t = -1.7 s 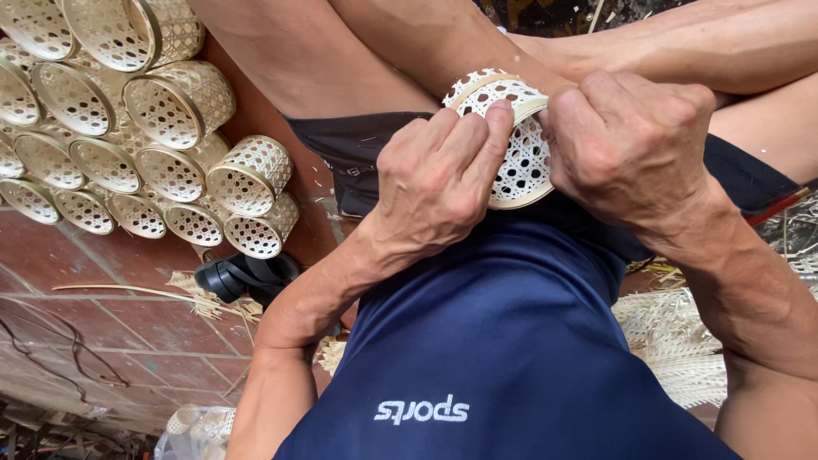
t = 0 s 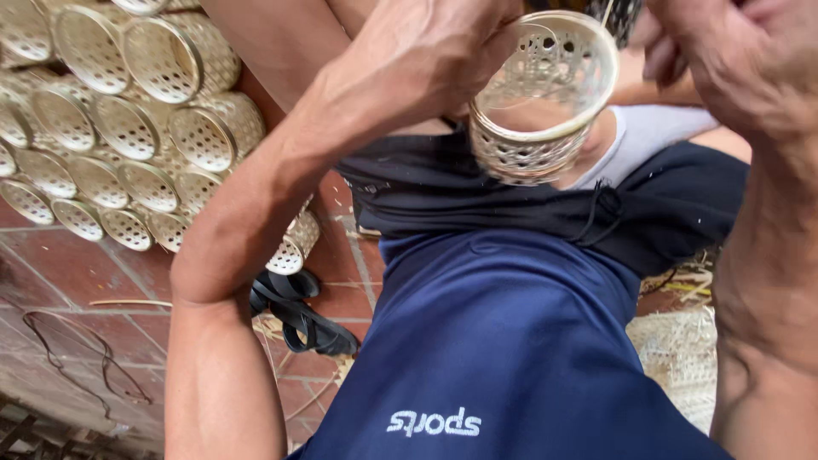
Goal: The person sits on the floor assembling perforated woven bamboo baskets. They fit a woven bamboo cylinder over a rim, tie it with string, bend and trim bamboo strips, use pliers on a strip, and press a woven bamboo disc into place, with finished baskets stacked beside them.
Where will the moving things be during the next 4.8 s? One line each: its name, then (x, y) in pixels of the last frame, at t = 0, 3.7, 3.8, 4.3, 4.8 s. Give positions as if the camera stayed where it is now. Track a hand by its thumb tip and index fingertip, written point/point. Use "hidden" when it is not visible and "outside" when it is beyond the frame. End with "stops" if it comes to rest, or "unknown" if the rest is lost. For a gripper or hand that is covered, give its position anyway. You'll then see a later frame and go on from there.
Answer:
woven bamboo basket: (542, 97) (578, 21) (578, 18) outside (633, 36)
thin pale binding string: (542, 31) hidden (557, 33) (584, 35) (613, 38)
right hand: outside/(613, 11) (615, 17)/(625, 6) (621, 12)/(630, 2) outside (653, 106)/(653, 123)

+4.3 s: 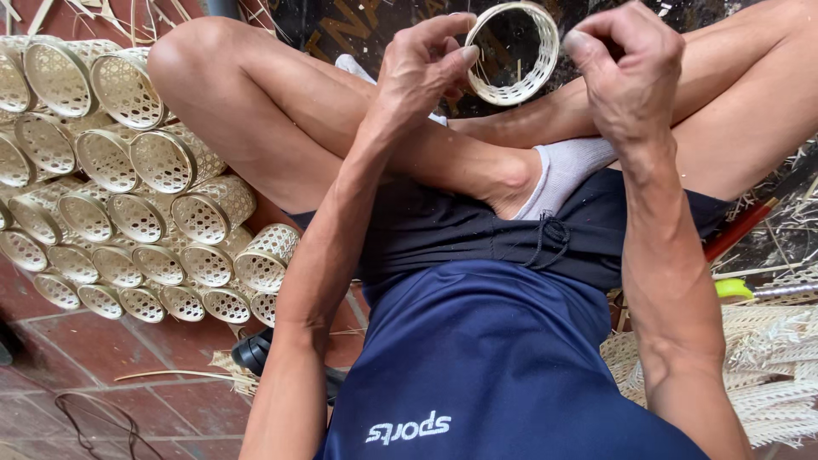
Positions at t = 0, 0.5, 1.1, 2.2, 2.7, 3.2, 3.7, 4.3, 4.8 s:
woven bamboo basket: (513, 54) (547, 80) (648, 67) (610, 47) (598, 83) (609, 85) (581, 133) (507, 22) (515, 14)
thin pale binding string: (506, 85) (530, 84) (656, 124) (661, 171) (647, 94) (489, 207) hidden hidden (456, 17)
left hand: (475, 52)/(472, 18) (503, 82)/(504, 53) (617, 93)/(683, 10) (602, 112)/(628, 87) (604, 81)/(630, 57) (606, 79)/(637, 61) (524, 227)/(548, 220) (468, 29)/(459, 0) (477, 37)/(469, 2)
right hand: (562, 42)/(568, 47) (580, 132)/(584, 147) (704, 157)/(683, 164) (620, 136)/(628, 134) (682, 102)/(650, 101) (589, 202)/(593, 212) (623, 107)/(614, 98) outside (553, 8)/outside

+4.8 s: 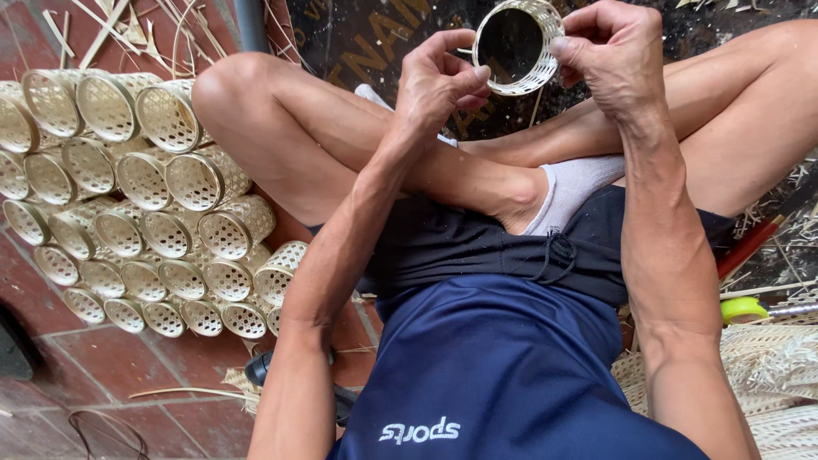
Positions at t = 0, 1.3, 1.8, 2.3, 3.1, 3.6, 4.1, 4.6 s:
grey plastic pipe: (252, 23) (252, 23) (252, 23) (252, 23) (252, 23) outside outside (538, 134)

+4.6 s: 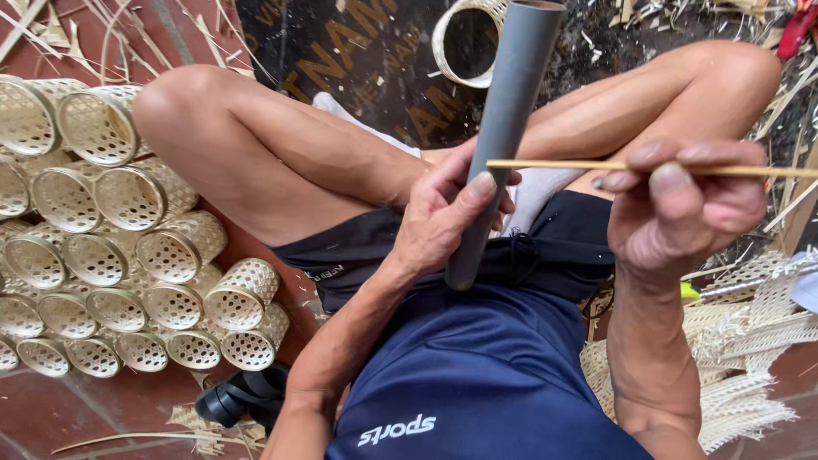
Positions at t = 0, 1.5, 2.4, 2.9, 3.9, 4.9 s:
grey plastic pipe: (502, 141) (531, 177) (522, 179) (521, 214) (506, 103) (497, 134)
yellow bamboo strip: (652, 167) (632, 226) (623, 280) (572, 267) (543, 205) (523, 155)
left hand: (484, 181)/(500, 140) (496, 189)/(530, 211) (487, 199)/(516, 222) (457, 255)/(505, 277) (462, 163)/(456, 103) (507, 173)/(524, 114)
right hand: (671, 166)/(687, 160) (653, 227)/(661, 223) (643, 290)/(649, 278) (665, 203)/(635, 199) (627, 262)/(634, 258) (545, 197)/(549, 196)

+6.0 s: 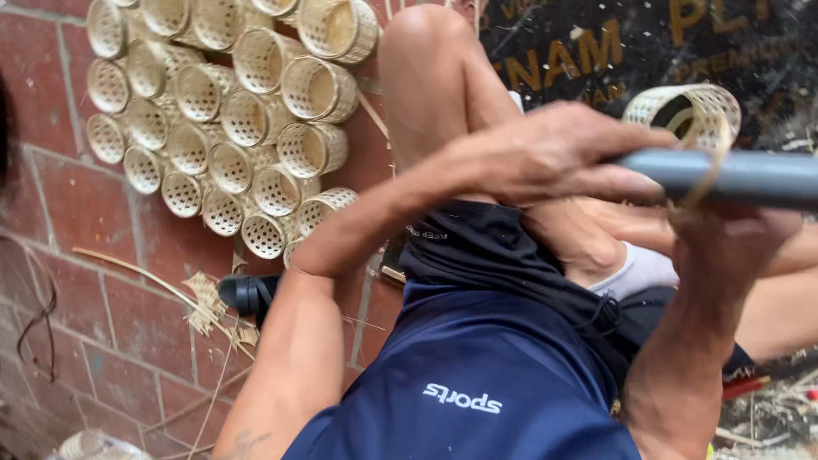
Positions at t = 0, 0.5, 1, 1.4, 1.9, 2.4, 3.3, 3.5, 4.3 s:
grey plastic pipe: (716, 176) (599, 66) outside stops
yellow bamboo strip: (706, 179) (756, 125) (654, 114) (713, 239) (792, 290) (643, 287) (636, 207) (622, 173) (550, 197)
dark metal pliers: hidden outside outside outside hidden hidden hidden hidden (652, 282)
right hand: (720, 178)/(721, 158) (751, 112)/(769, 107) (687, 162)/(671, 152) (772, 243)/(747, 202) outside/(793, 262) (667, 244)/(653, 205) (802, 311)/(807, 310) (793, 264)/(803, 261) (622, 312)/(648, 297)

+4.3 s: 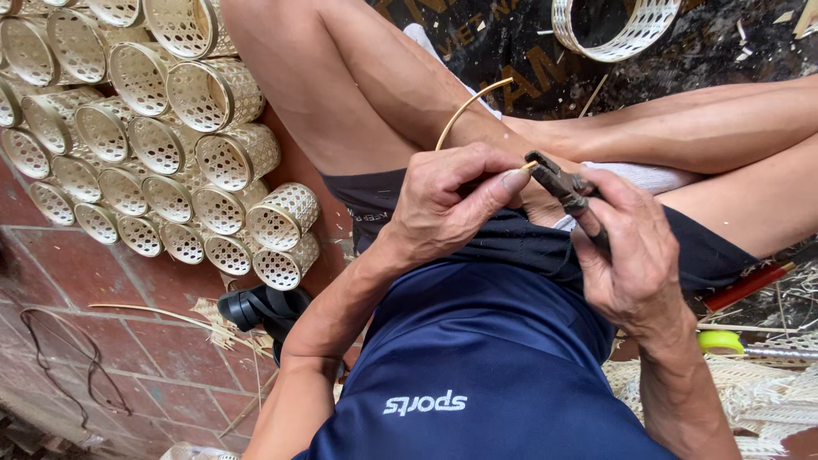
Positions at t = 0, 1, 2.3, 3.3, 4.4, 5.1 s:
woven bamboo basket: (616, 18) (616, 18) (616, 18) (616, 18) (576, 17) (593, 13)
yellow bamboo strip: (450, 128) (448, 138) (447, 134) (473, 56) (678, 201) (715, 128)
dark metal pliers: (573, 198) (554, 231) (535, 214) (780, 116) hidden hidden
left hand: (518, 175)/(523, 169) (506, 209)/(499, 202) (489, 200)/(480, 189) (453, 136)/(446, 134) outside (565, 0)/(543, 23)
right hand: (579, 231)/(598, 208) (573, 264)/(559, 242) (557, 235)/(554, 233) (732, 122)/(740, 103) outside outside

